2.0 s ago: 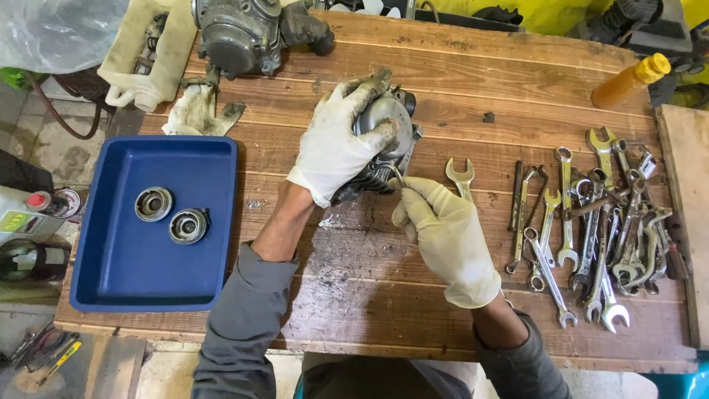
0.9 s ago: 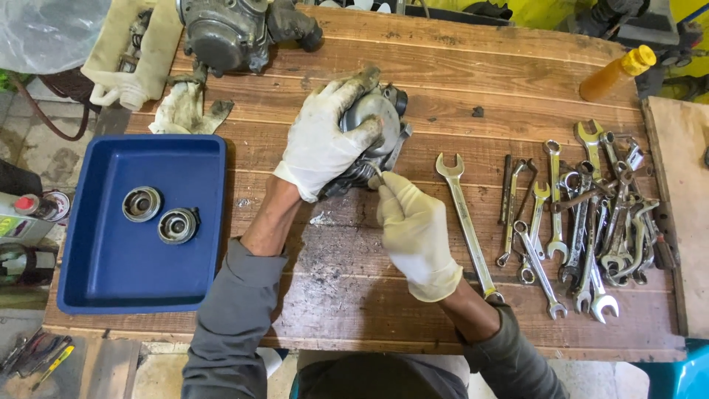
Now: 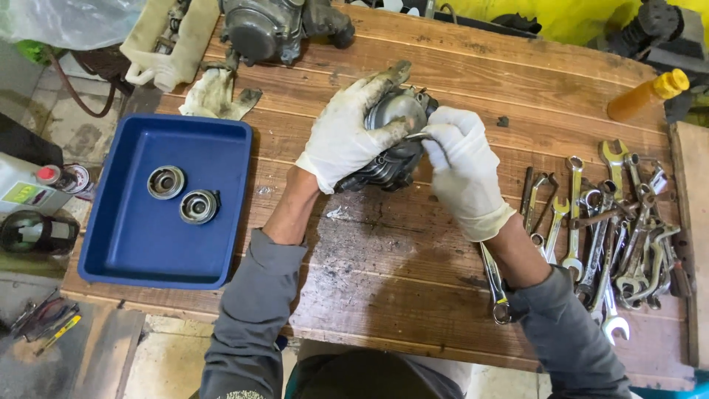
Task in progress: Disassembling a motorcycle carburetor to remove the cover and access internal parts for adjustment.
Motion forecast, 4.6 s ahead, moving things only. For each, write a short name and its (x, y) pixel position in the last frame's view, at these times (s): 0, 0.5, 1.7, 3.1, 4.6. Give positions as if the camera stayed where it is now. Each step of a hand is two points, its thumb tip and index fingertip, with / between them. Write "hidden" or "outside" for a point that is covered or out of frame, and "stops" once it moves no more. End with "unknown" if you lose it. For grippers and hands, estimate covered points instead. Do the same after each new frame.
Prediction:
grey finned metal engine housing (carburetor body): (388, 144) (384, 143) (444, 191) (441, 199) (443, 186)
round domed metal cover: (399, 116) (390, 115) (454, 167) (453, 173) (451, 163)
long L-shaped hex key: (425, 137) (438, 146) hidden hidden hidden
blue plastic tray: (167, 201) (167, 201) (167, 201) (340, 81) (440, 63)
small round metal cap: (165, 182) (165, 182) (165, 182) (344, 63) (449, 58)
small round metal cap: (198, 206) (198, 206) (198, 206) (341, 114) (428, 82)
left hand: (411, 126)/(408, 76) (405, 113)/(376, 68) (457, 165)/(445, 123) (341, 170)/(349, 159) (424, 138)/(440, 102)
right hand: (428, 134)/(424, 130) (439, 114)/(433, 122) (501, 168)/(485, 173) (420, 216)/(475, 141) (423, 212)/(483, 134)

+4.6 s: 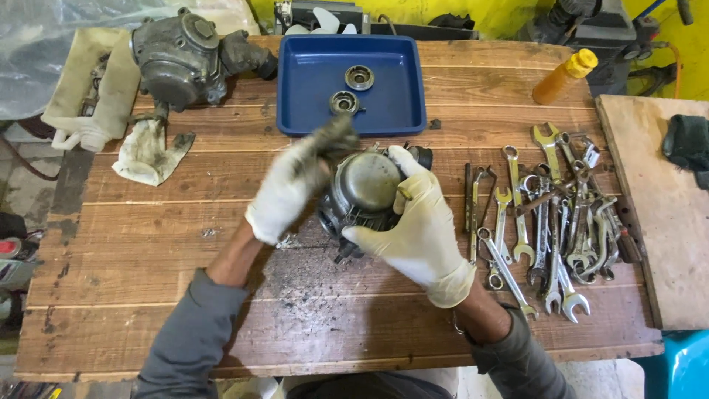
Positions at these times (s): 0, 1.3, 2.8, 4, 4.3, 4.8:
grey finned metal engine housing (carburetor body): (366, 204) (354, 218) (353, 218) (347, 212) stops
round domed metal cover: (369, 181) (351, 199) (350, 199) (347, 197) stops
long L-shaped hex key: hidden hidden (359, 253) (389, 244) (378, 242) (374, 224)
left hand: (335, 162)/(348, 124) (364, 255)/(347, 171) (363, 254)/(348, 178) (340, 265)/(342, 173) (347, 266)/(345, 175) (352, 259)/(342, 174)
right hand: (350, 232)/(394, 148) (397, 224)/(422, 205) (368, 277)/(361, 251) (339, 237)/(352, 242) (334, 241)/(347, 248) (332, 234)/(352, 247)

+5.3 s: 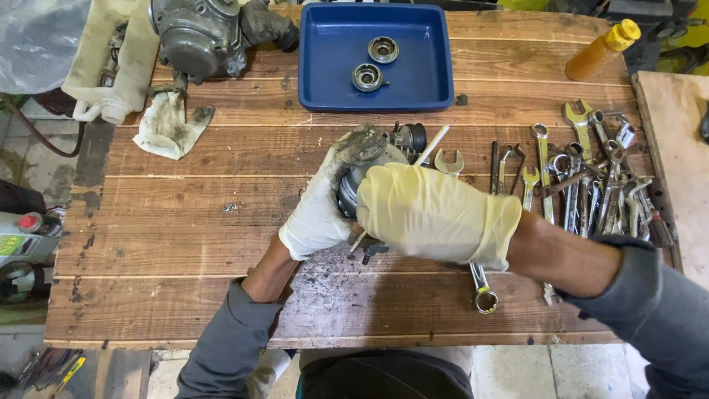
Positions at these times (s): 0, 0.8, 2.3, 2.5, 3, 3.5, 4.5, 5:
grey finned metal engine housing (carburetor body): (366, 186) (368, 190) (380, 201) (384, 193) (384, 199) stops
long L-shaped hex key: (401, 188) (408, 191) (397, 171) (474, 169) (441, 147) (426, 153) (430, 174) (435, 167)
left hand: (387, 237)/(374, 147) (388, 231)/(370, 144) (390, 235)/(371, 136) (387, 234)/(386, 166) (361, 213)/(396, 199) (390, 212)/(396, 194) (397, 218)/(390, 194) (402, 214)/(392, 200)
right hand: (406, 181)/(376, 183) (375, 215)/(376, 214) (402, 191)/(373, 166) (464, 168)/(440, 169) (425, 154)/(418, 155) (423, 155)/(432, 118) (486, 153)/(465, 138) (436, 122)/(452, 76)

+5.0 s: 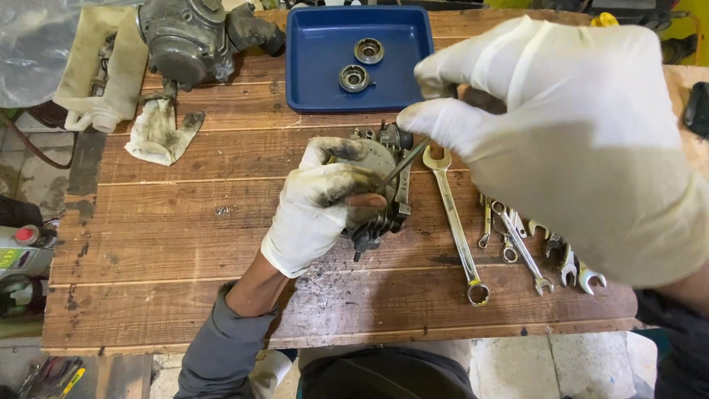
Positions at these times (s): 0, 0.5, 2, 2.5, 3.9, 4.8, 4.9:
long L-shaped hex key: (410, 158) hidden (288, 106) (274, 117) (295, 164) (282, 189) (282, 189)
left hand: (386, 208)/(376, 194) (386, 206)/(386, 177) (333, 165)/(322, 163) (304, 163)/(299, 163) (344, 245)/(310, 164) (361, 226)/(338, 137) (359, 226)/(338, 134)
right hand: (407, 115)/(422, 71) (404, 162)/(424, 133) (362, 209)/(371, 216) (342, 207)/(376, 217) (341, 204)/(372, 203) (387, 72)/(384, 57) (358, 105)/(352, 66)

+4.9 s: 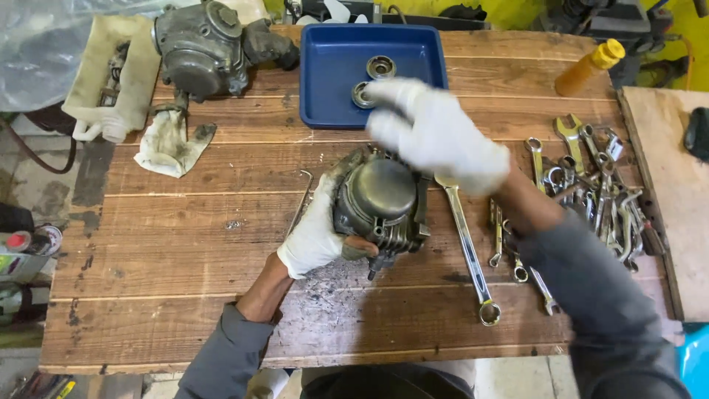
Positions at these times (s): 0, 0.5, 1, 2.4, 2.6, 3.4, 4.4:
grey finned metal engine housing (carburetor body): (381, 208) (372, 215) (375, 222) (380, 233) (387, 222) (392, 214) (381, 224)
round domed metal cover: (383, 188) (367, 204) (377, 203) (383, 212) (404, 164) (330, 57) (336, 55)
left hand: (377, 250)/(355, 156) (390, 257)/(357, 159) (374, 264)/(367, 168) (417, 259)/(368, 174) (421, 276)/(344, 178) (424, 277)/(342, 180) (376, 297)/(370, 168)
right hand: (377, 128)/(370, 89) (365, 250)/(359, 178) (397, 230)/(335, 179) (415, 196)/(395, 217) (405, 192)/(371, 129) (318, 89)/(328, 50) (401, 204)/(389, 177)

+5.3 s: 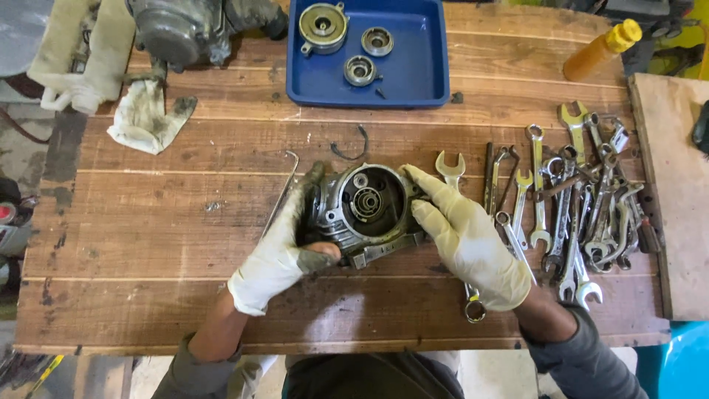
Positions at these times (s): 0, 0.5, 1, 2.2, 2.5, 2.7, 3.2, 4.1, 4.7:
grey finned metal engine housing (carburetor body): (366, 211) (368, 208) (364, 221) (359, 227) (357, 233) (357, 237) (353, 223) (359, 203) (364, 201)
left hand: (338, 252)/(316, 162) (360, 234)/(351, 170) (351, 239)/(346, 177) (354, 266)/(332, 171) (351, 272)/(329, 179) (353, 278)/(324, 190) (372, 268)/(300, 206) (362, 252)/(314, 202) (397, 272)/(366, 171)
right hand: (416, 203)/(406, 166) (419, 217)/(422, 175) (434, 221)/(432, 179) (391, 266)/(411, 202) (392, 268)/(427, 214) (383, 268)/(416, 213) (391, 220)/(385, 193) (403, 203)/(410, 183) (370, 211)/(374, 203)

